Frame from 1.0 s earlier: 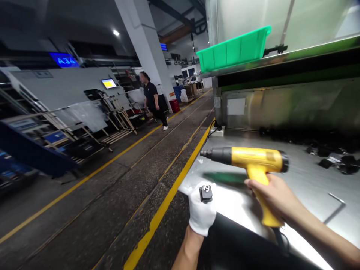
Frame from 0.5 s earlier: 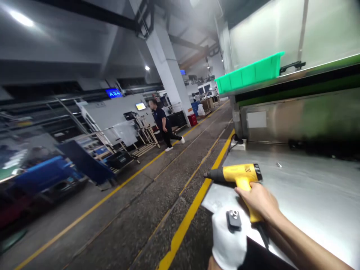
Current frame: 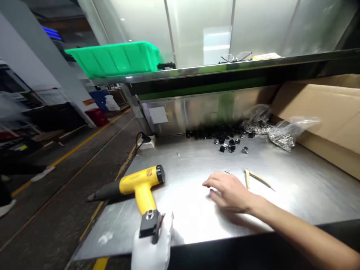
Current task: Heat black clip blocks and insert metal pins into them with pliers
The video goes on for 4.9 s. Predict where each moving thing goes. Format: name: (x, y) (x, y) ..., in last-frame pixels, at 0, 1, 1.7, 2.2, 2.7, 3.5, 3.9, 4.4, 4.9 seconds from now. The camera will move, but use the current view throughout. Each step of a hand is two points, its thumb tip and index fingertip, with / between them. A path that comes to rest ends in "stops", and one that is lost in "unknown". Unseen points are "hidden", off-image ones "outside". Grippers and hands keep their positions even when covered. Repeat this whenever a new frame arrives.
red-handled pliers: (156, 233) (188, 198) (191, 201) (194, 200) (195, 199) (195, 202) (196, 203) (197, 205) (200, 205)
black clip block: (149, 223) (197, 201) (202, 208) (207, 208) (205, 202) (206, 208) (208, 212) (211, 216) (213, 219)
metal hex key: (227, 173) (224, 183) (229, 188) (227, 192) (225, 191) (228, 191) (229, 194) (231, 197) (231, 199)
left hand: (168, 217)/(167, 217) (195, 197)/(192, 201) (198, 203)/(193, 201) (200, 204)/(194, 200) (199, 201)/(191, 205) (199, 204)/(194, 202) (200, 206)/(195, 202) (203, 208)/(196, 204) (207, 211)/(198, 204)
right hand: (211, 192)/(202, 188) (232, 180)/(227, 184) (233, 186)/(234, 191) (232, 190)/(234, 196) (230, 188)/(234, 195) (232, 189)/(239, 194) (233, 192)/(239, 196) (234, 196)/(241, 198) (235, 199)/(245, 200)

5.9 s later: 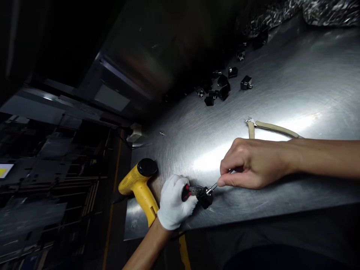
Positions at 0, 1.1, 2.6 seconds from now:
red-handled pliers: (188, 191) (189, 184) (215, 166)
black clip block: (205, 198) (198, 181) (196, 153)
metal hex key: (220, 181) (210, 171) (215, 146)
left hand: (193, 191)/(190, 191) (195, 181)/(200, 186) (200, 162)/(231, 162)
right hand: (223, 184)/(229, 186) (213, 179)/(224, 178) (215, 139)/(230, 157)

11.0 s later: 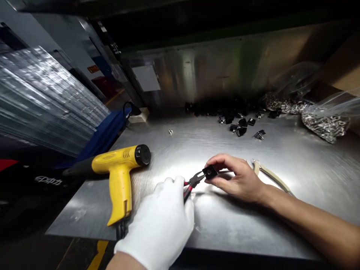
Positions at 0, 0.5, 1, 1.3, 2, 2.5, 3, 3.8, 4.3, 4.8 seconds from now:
red-handled pliers: (190, 184) (193, 183) (196, 182) (195, 182) (198, 190) (200, 195) (198, 196) (194, 196) (186, 208) (125, 253)
black clip block: (210, 172) (207, 180) (205, 184) (205, 185) (205, 185) (203, 197) (204, 182) (199, 185) (169, 204) outside
right hand: (210, 180)/(207, 167) (210, 187)/(202, 173) (210, 191)/(198, 179) (211, 190)/(198, 180) (212, 189)/(201, 179) (213, 200)/(198, 188) (207, 193)/(198, 172) (206, 220)/(191, 191) outside/(154, 267) (83, 213)/(117, 210)

